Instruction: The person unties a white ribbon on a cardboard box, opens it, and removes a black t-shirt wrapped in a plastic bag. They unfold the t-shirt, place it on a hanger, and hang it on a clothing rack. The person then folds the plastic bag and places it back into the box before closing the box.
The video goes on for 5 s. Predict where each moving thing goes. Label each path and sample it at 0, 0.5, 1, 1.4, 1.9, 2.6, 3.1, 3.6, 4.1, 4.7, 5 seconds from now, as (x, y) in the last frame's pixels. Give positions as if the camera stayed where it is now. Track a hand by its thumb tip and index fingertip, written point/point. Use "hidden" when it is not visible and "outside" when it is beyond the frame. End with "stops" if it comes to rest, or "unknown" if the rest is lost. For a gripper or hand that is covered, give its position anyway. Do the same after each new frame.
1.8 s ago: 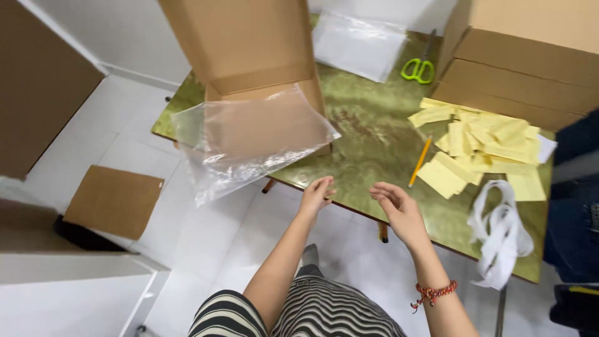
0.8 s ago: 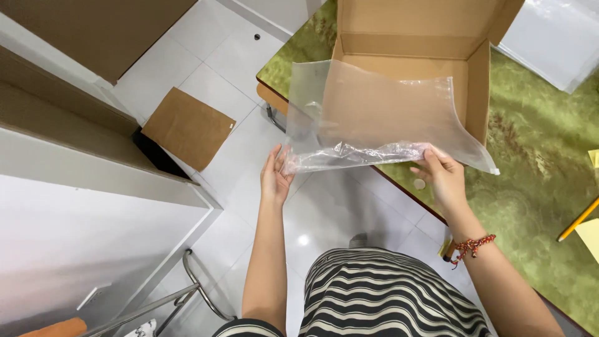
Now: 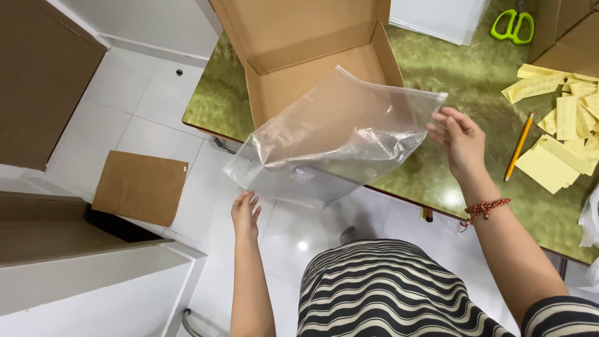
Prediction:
clear plastic zip bag: (335, 140) (336, 137) (405, 185) (425, 194) (412, 196) (420, 186) (415, 164) (393, 125) (369, 143) (379, 140) (396, 130)
left hand: (253, 192)/(248, 192) (289, 139)/(278, 130) (480, 130)/(486, 97) (466, 121)/(467, 114) (437, 130)/(430, 128) (431, 124)/(417, 131) (324, 144)/(317, 145) (314, 140)/(307, 127) (303, 132)/(303, 135) (304, 142)/(302, 142) (306, 135)/(302, 114)
right hand: (449, 118)/(444, 109) (426, 100)/(418, 97) (466, 116)/(458, 120) (456, 122)/(444, 129) (444, 121)/(431, 133) (451, 94)/(441, 109) (509, 55)/(490, 78) (488, 35)/(483, 41) (478, 85)/(459, 98) (443, 146)/(442, 143) (502, 93)/(493, 104)

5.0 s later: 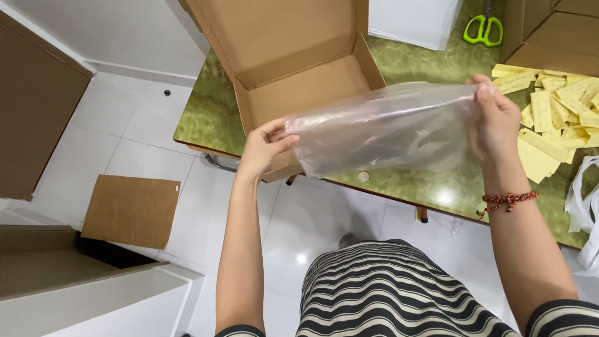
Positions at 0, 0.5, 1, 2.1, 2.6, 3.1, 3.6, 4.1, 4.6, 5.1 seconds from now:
clear plastic zip bag: (384, 129) (385, 108) (355, 136) (496, 37) outside (414, 14) outside stops
brown cardboard box with hinged lid: (299, 73) (299, 73) (299, 73) (299, 73) (299, 73) (294, 78) (306, 64) (302, 73) (309, 79) (310, 105)
left hand: (297, 140)/(291, 120) (290, 101)/(276, 69) (294, 137)/(294, 134) (409, 68)/(394, 35) (391, 45)/(390, 26) (345, 135)/(337, 124) (338, 165)/(330, 152) (304, 175)/(300, 176) (294, 161)/(290, 164) (218, 167)/(227, 165)
right hand: (479, 87)/(472, 99) (471, 71)/(490, 21) (427, 106)/(438, 99) (559, 79)/(558, 66) (466, 27)/(469, 21) (435, 60)/(442, 60) outside (382, 3)/(378, 10) (391, 42)/(385, 57) (396, 134)/(393, 88)

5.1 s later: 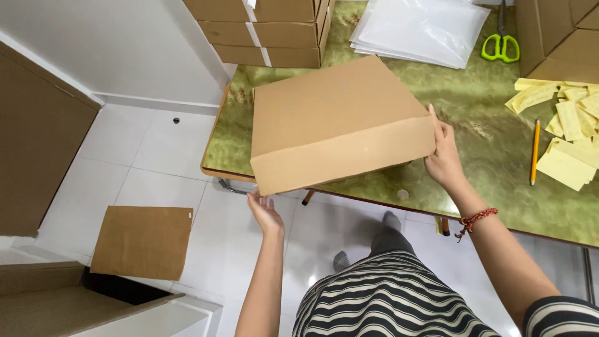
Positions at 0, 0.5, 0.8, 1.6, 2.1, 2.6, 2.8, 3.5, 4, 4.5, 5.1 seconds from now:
brown cardboard box with hinged lid: (339, 126) (332, 132) (330, 129) (368, 102) (365, 101) (360, 104) (363, 104) (493, 46) outside outside outside
left hand: (248, 192)/(255, 190) (279, 172)/(266, 170) (273, 168)/(261, 160) (214, 121)/(251, 121) (214, 121)/(232, 97) (253, 121)/(247, 103) (258, 125)/(243, 103) (357, 33)/(347, 22) outside outside outside
right hand: (433, 150)/(429, 107) (428, 177)/(416, 146) (418, 171)/(411, 129) (470, 93)/(477, 65) (456, 96)/(476, 68) (460, 89)/(470, 67) (464, 89)/(476, 56) (575, 87)/outside outside outside outside

